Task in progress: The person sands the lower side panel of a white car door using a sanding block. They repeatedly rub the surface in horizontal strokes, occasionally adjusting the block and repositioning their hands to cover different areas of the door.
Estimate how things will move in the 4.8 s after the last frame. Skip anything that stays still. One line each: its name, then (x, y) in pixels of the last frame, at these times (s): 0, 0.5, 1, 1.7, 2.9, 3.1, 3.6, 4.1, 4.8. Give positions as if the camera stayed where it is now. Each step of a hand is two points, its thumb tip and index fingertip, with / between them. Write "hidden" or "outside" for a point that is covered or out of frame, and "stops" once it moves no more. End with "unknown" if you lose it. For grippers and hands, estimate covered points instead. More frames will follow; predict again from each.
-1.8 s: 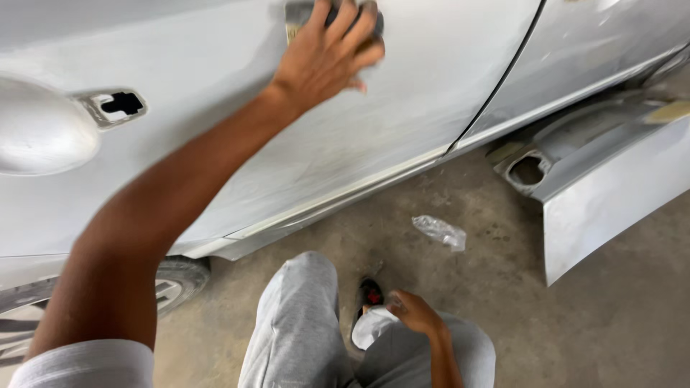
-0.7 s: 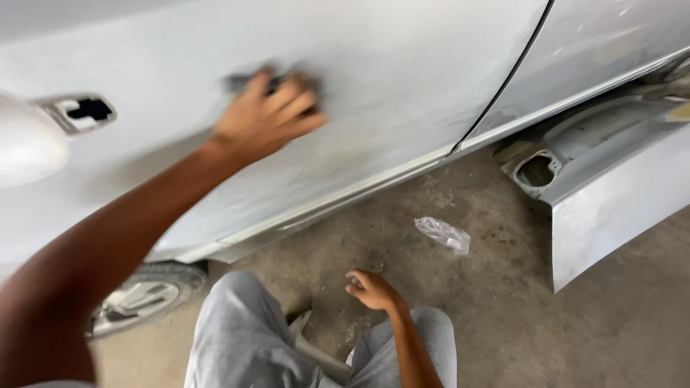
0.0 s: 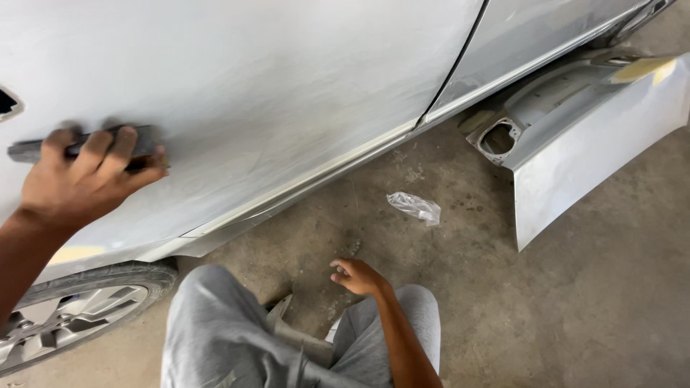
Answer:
sanding block wrapped in gray sandpaper: (84, 149) outside (215, 56) (114, 114) (306, 61) (114, 194) (347, 71) (230, 134) (173, 129)
left hand: (113, 172)/(161, 157) (339, 39)/(360, 13) (237, 93)/(267, 86) (126, 149)/(180, 131) (298, 110)/(338, 85) (170, 203)/(172, 183) (336, 104)/(373, 84) (230, 161)/(267, 140) (196, 157)/(228, 131)
right hand: (327, 275)/(329, 263) (353, 291)/(357, 277) (318, 272)/(320, 258) (312, 272)/(312, 257) (344, 287)/(349, 272) (329, 278)/(332, 261) (339, 283)/(342, 268) (297, 277)/(300, 261) (302, 277)/(303, 262)

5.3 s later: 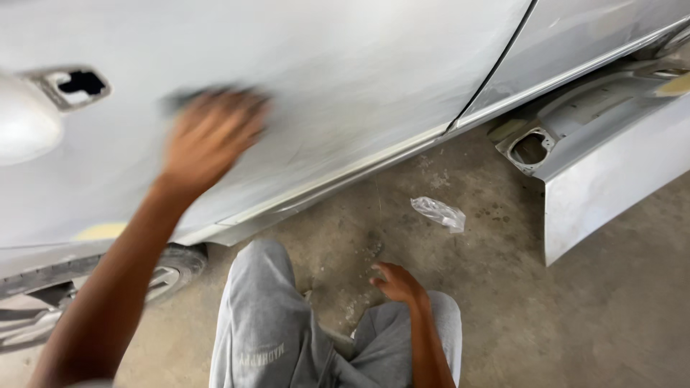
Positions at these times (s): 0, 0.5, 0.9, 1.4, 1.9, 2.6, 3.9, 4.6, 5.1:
sanding block wrapped in gray sandpaper: (216, 103) (386, 32) (100, 172) (383, 15) (211, 87) (364, 227) (345, 271) (362, 224) (399, 222)
left hand: (254, 138)/(263, 102) (396, 64)/(427, 27) (163, 184)/(133, 150) (364, 64)/(418, 23) (260, 113)/(240, 65) (348, 190)/(350, 173) (338, 231)/(342, 256) (363, 196)/(378, 205) (391, 190)/(399, 205)
right hand: (368, 278)/(370, 262) (334, 267)/(335, 253) (343, 267)/(347, 251) (351, 281)/(354, 268) (313, 278)/(313, 262) (387, 212)/(359, 200) (370, 272)/(341, 255) (382, 216)/(377, 187) (422, 219)/(416, 196)

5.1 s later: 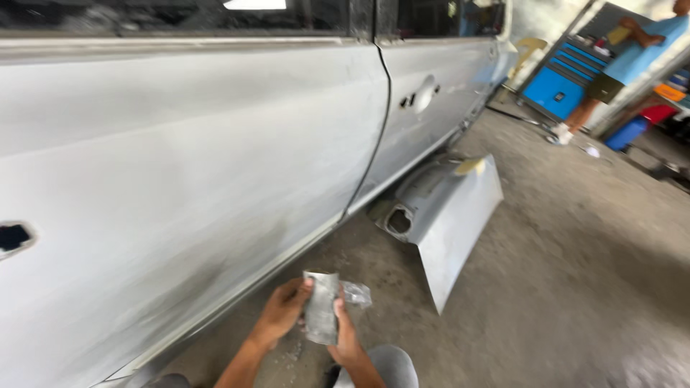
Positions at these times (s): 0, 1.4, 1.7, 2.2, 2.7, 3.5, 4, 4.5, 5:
sanding block wrapped in gray sandpaper: (321, 308) (295, 178) (186, 253) (281, 210) (299, 206) (214, 259) (255, 236) (255, 228) (208, 253)
left hand: (310, 280)/(317, 292) (309, 338)/(301, 320) (305, 326)/(301, 314) (315, 325)/(312, 319) (314, 325)/(311, 315) (304, 300)/(300, 302) (305, 260)/(314, 259) (294, 265)/(306, 259) (285, 257)/(298, 251)
right hand: (341, 299)/(329, 280) (285, 196)/(295, 183) (209, 257)/(223, 234) (276, 244)/(285, 235) (290, 228)/(300, 214) (219, 265)/(219, 249) (283, 227)/(310, 202) (270, 235)/(283, 212) (262, 234)/(279, 213)

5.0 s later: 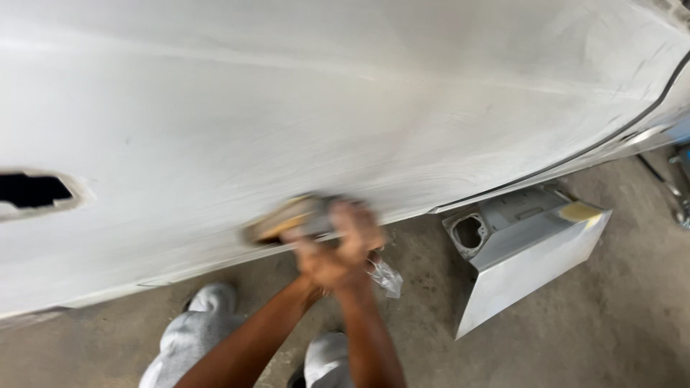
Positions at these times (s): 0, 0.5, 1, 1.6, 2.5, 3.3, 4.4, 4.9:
sanding block wrapped in gray sandpaper: (296, 220) (417, 182) (513, 136) (577, 130) (599, 131) (510, 166) (512, 176) (481, 179)
left hand: (361, 239)/(377, 239) (386, 257)/(393, 260) (414, 273)/(416, 269) (390, 251)/(393, 252) (401, 266)/(403, 266) (397, 266)/(399, 266) (357, 274)/(362, 257) (366, 283)/(369, 267)
right hand: (364, 224)/(403, 219) (400, 199)/(436, 180) (480, 150)/(532, 117) (541, 134)/(599, 120) (581, 134)/(584, 127) (478, 176)/(531, 162) (486, 183)/(505, 178) (450, 187)/(498, 182)

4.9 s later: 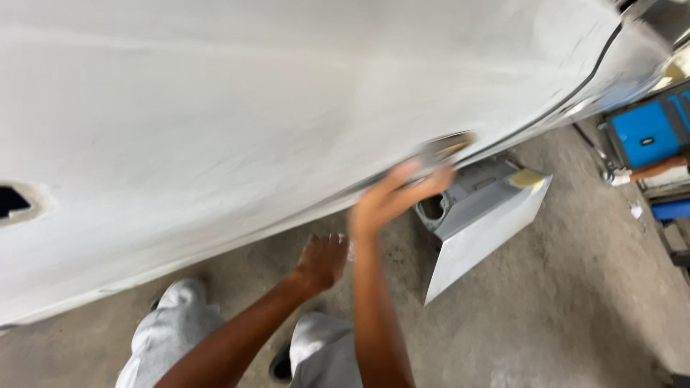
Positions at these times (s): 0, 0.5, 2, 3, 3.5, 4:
sanding block wrapped in gray sandpaper: (442, 153) (454, 151) (411, 248) (383, 232) (366, 227) (380, 237)
left hand: (339, 262)/(341, 246) (345, 244)/(346, 241) (307, 122)/(324, 54) (261, 215)/(304, 195) (282, 231)/(314, 177) (369, 153)/(395, 100)
right hand: (414, 162)/(458, 155) (429, 159)/(457, 155) (430, 254)/(414, 235) (408, 234)/(387, 214) (390, 224)/(371, 209) (404, 240)/(383, 224)

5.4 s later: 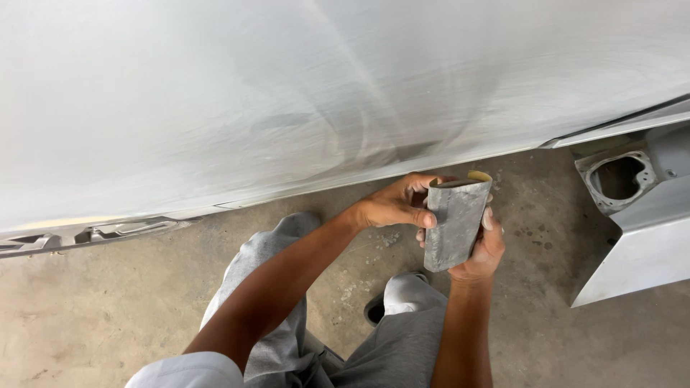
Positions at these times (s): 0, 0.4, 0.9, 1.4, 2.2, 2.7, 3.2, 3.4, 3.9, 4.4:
sanding block wrapped in gray sandpaper: (455, 222) (441, 206) (434, 191) (452, 212) (502, 2) (411, 24) (441, 16) (381, 34) outside outside
left hand: (438, 223)/(466, 185) (423, 188)/(454, 186) (410, 154)/(453, 168) (458, 258)/(453, 223) (464, 70)/(532, 35) (406, 87)/(469, 50) (425, 86)/(484, 51) (357, 97)/(425, 75) (433, 67)/(507, 40) (483, 30)/outside
right hand: (493, 210)/(449, 194) (475, 204)/(446, 180) (483, 198)/(464, 203) (416, 195)/(426, 177) (395, 200)/(400, 191) (396, 212)/(399, 198) (389, 223)/(392, 206) stops

